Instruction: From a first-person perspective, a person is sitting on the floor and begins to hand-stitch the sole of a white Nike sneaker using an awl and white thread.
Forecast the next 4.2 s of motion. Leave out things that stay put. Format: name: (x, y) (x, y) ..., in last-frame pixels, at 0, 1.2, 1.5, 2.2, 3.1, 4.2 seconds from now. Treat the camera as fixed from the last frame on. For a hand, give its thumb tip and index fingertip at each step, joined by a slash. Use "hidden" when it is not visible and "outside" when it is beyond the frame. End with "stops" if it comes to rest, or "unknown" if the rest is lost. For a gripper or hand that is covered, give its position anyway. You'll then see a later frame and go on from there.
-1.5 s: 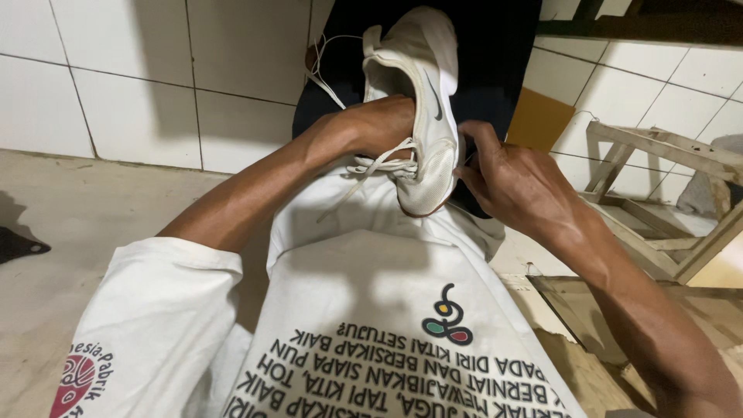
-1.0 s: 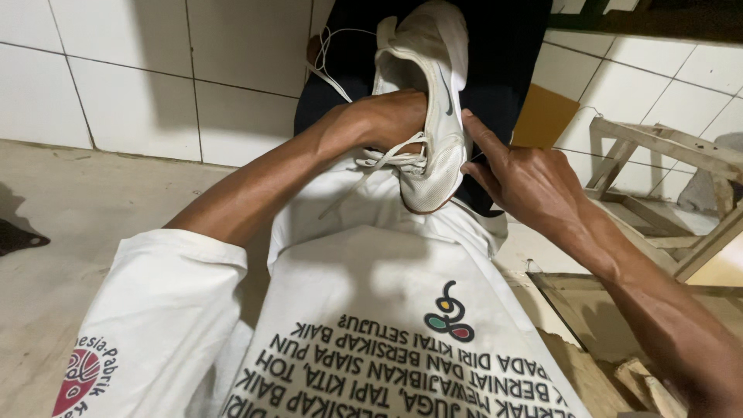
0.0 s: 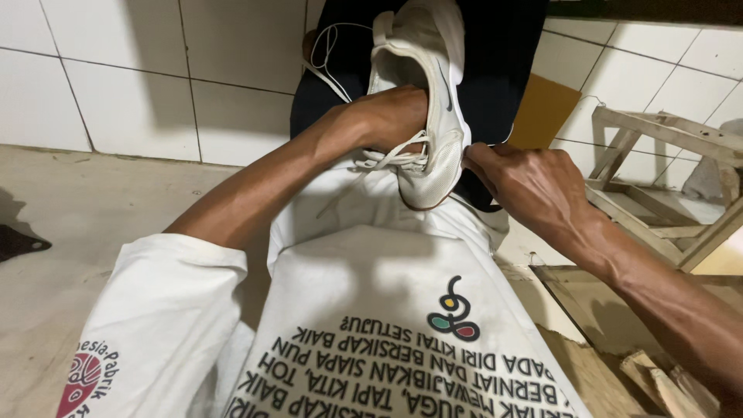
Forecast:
white Nike sneaker: (432, 101) (425, 93) (425, 86) (416, 85) (426, 91) (433, 89)
dark-handled stitching awl: (488, 147) (487, 151) (498, 145) (517, 140) (555, 174) (551, 171)
white stitching thread: (331, 35) (470, 149) (480, 145) (487, 138) (494, 154) (510, 142)
left hand: (441, 160)/(426, 143) (405, 138)/(402, 120) (419, 129)/(409, 117) (391, 129)/(380, 123) (408, 139)/(416, 135) (412, 143)/(422, 123)
right hand: (478, 171)/(488, 171) (481, 162)/(483, 169) (519, 168)/(499, 174) (525, 153)/(512, 164) (531, 184)/(537, 172) (551, 139)/(547, 154)

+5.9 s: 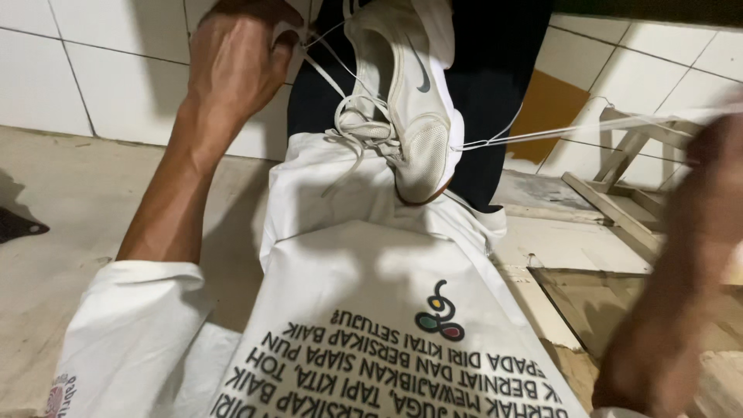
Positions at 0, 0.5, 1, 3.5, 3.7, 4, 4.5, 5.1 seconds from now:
white Nike sneaker: (411, 93) (415, 99) (409, 93) (405, 98) (404, 93) (421, 98) (467, 118) (465, 122)
dark-handled stitching awl: hidden hidden hidden (482, 144) (483, 139) (495, 145) (574, 182) (514, 218)
white stitching thread: (546, 134) (556, 184) (473, 157) hidden (357, 77) (416, 108) (514, 159) (514, 159)
left hand: (281, 42)/(301, 33) (380, 119)/(381, 117) (365, 65)/(359, 90) unknown

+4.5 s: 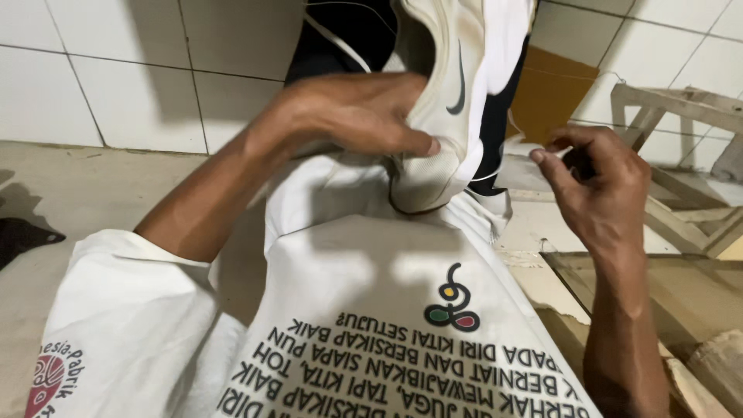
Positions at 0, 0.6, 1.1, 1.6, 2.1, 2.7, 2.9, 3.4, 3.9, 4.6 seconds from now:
white Nike sneaker: (446, 99) (446, 104) (447, 105) (447, 106) (449, 110) (455, 108) (454, 108) (439, 101) (385, 77) (387, 80)
dark-handled stitching awl: (574, 159) (508, 202) (501, 194) (504, 195) (504, 196) (493, 188) (490, 187) (475, 177) (456, 137) (467, 138)
white stitching thread: (488, 175) (488, 175) (488, 175) (488, 175) (488, 175) (488, 175) (488, 175) (488, 175) (427, 130) (332, 59)
left hand: (437, 156)/(415, 145) (443, 155)/(414, 148) (443, 155)/(418, 150) (444, 156)/(414, 149) (449, 159)/(417, 147) (456, 161)/(417, 138) (454, 159)/(416, 137) (439, 148)/(415, 143) (396, 103)/(352, 103) (320, 46)/(322, 58)
right hand: (539, 160)/(556, 142) (494, 209)/(486, 182) (485, 201)/(476, 177) (487, 200)/(475, 177) (490, 200)/(486, 188) (482, 189)/(482, 188) (479, 183)/(477, 184) (460, 173)/(467, 177) (438, 154)/(447, 140) (445, 153)/(451, 143)

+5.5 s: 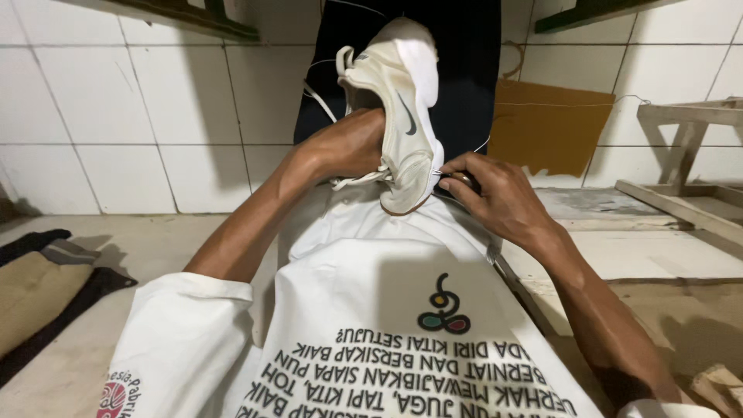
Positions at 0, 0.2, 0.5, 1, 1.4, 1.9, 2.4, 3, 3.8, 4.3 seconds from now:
white Nike sneaker: (399, 118) (381, 109) (354, 97) (326, 109) (328, 122) (339, 114) (338, 111) (326, 115) (315, 115) (320, 123)
dark-handled stitching awl: (459, 178) (452, 167) (447, 142) (420, 136) (417, 154) hidden hidden (453, 128) (406, 151) (436, 138)
white stitching thread: (348, 8) outside outside outside (363, 69) hidden hidden (408, 152) (465, 129) (406, 153)
left hand: (407, 166)/(407, 150) (396, 162)/(406, 130) (381, 145)/(390, 101) (352, 161)/(355, 112) (356, 173)/(362, 130) (356, 161)/(360, 155) (360, 155)/(366, 147) (341, 155)/(325, 150) (266, 142)/(267, 120) (343, 163)/(343, 144)
right hand: (444, 190)/(439, 177) (438, 180)/(435, 167) (435, 160)/(435, 150) (407, 157)/(397, 144) (407, 169)/(396, 156) (408, 169)/(386, 112) (406, 162)/(381, 109) (426, 161)/(418, 110) (385, 189)/(380, 135) (429, 158)/(415, 125)

